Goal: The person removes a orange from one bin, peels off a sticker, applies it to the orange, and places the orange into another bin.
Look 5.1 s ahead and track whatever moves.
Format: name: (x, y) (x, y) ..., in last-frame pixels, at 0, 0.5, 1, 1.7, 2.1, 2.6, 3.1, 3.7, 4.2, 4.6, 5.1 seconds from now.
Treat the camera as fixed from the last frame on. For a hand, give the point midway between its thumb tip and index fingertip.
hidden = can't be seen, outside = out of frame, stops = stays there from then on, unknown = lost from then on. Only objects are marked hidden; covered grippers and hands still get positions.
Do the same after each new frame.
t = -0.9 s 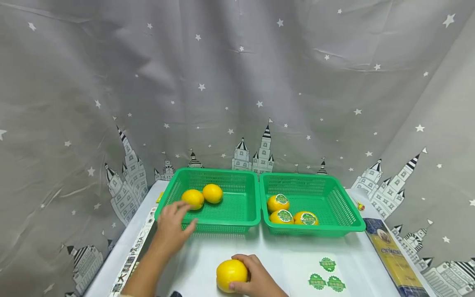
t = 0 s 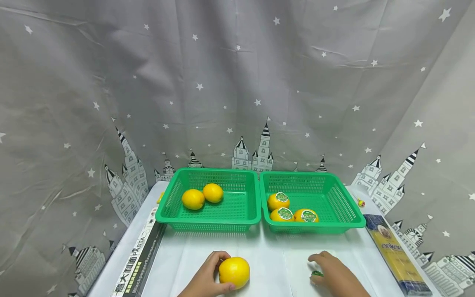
green and white sticker: (317, 276) (316, 278) (318, 282) (248, 268) (238, 267) (237, 269) (236, 269) (235, 269) (237, 269) (235, 273) (235, 274)
left hand: (225, 268) (225, 268) (225, 268) (225, 268) (225, 268) (226, 267) (223, 256) (228, 250) (227, 253) (231, 266) (229, 267)
right hand: (295, 272) (302, 279) (308, 275) (248, 264) (234, 271) (234, 272) (237, 262) (233, 265) (236, 257) (234, 261) (232, 261)

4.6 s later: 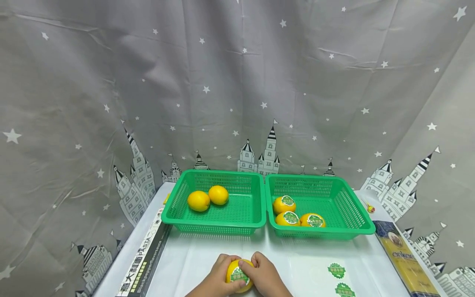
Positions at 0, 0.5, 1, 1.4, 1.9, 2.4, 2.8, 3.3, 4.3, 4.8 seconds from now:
orange: (240, 275) (240, 275) (242, 275) (241, 275) (239, 274) (240, 274) (274, 255) (312, 197) (305, 206) (305, 206)
green and white sticker: (239, 276) (239, 277) (241, 277) (240, 278) (241, 275) (240, 274) (275, 256) (313, 196) (310, 206) (310, 206)
left hand: (235, 269) (233, 270) (231, 259) (230, 262) (232, 265) (234, 268) (268, 248) (302, 195) unknown
right hand: (238, 264) (237, 264) (239, 269) (239, 274) (270, 248) (344, 213) (344, 216) (344, 215) (343, 215) (323, 203)

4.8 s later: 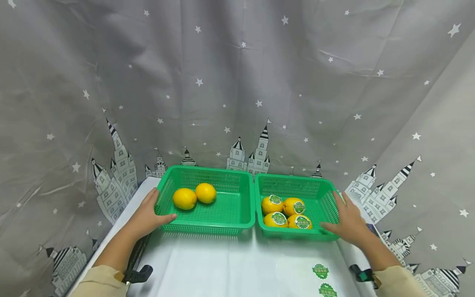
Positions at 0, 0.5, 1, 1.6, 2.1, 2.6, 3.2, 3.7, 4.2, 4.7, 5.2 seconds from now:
orange: (206, 193) (206, 193) (210, 198) (203, 201) (230, 270) stops
green and white sticker: (320, 271) (320, 271) (320, 271) (320, 271) (320, 271) (320, 271) (320, 271) (320, 271) (321, 268) (323, 270) (243, 268)
right hand: (313, 205) (204, 182) (198, 196) (192, 201) (220, 266) (224, 262) (292, 257) (315, 269) (313, 270) (318, 266) (239, 259)

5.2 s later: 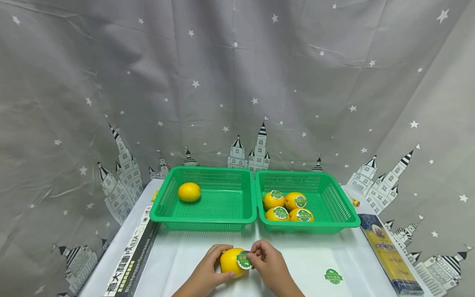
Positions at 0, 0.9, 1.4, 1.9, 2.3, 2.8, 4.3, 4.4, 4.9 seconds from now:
green and white sticker: (244, 260) (236, 265) stops
left hand: (226, 258) (225, 248) (229, 252) (229, 246) (229, 248) (233, 260) (229, 250) stops
right hand: (241, 253) (231, 256) (231, 254) (231, 258) (230, 257) (229, 254) (242, 258) (254, 249) (334, 208)

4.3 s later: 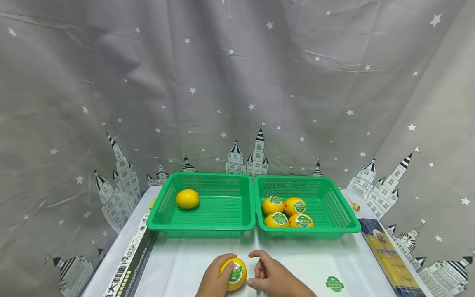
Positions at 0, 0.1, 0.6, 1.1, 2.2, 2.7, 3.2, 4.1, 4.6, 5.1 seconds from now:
orange: (234, 274) (234, 274) (234, 274) (237, 276) (325, 220) stops
orange: (187, 199) (187, 199) (187, 199) (187, 199) (187, 199) (187, 199) (187, 199) (183, 212) (212, 238) (236, 271)
green and white sticker: (235, 273) (235, 273) (234, 272) (238, 278) (329, 220) stops
left hand: (228, 258) (227, 257) (226, 256) (235, 270) (312, 212) unknown
right hand: (241, 266) (252, 256) (334, 212) (330, 214) (329, 211) (329, 214) (289, 202) (174, 207) (204, 229) (228, 258)

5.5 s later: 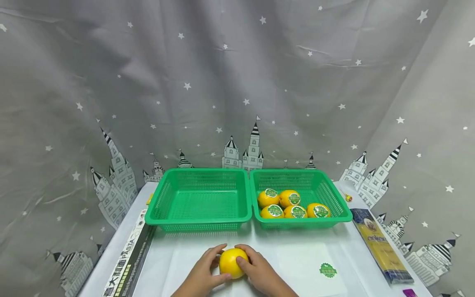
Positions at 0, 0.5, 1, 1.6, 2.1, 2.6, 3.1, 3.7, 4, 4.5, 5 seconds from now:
green and white sticker: (328, 270) (327, 269) (326, 269) (326, 269) (326, 268) (324, 269) (281, 255) (233, 263) stops
left hand: (222, 259) (222, 261) (221, 261) (221, 261) (221, 261) (221, 261) (221, 262) (220, 260) (220, 259) (222, 249) (225, 252)
right hand: (226, 252) (285, 245) (314, 264) (316, 267) (315, 266) (316, 267) (275, 252) (224, 257) (226, 256) stops

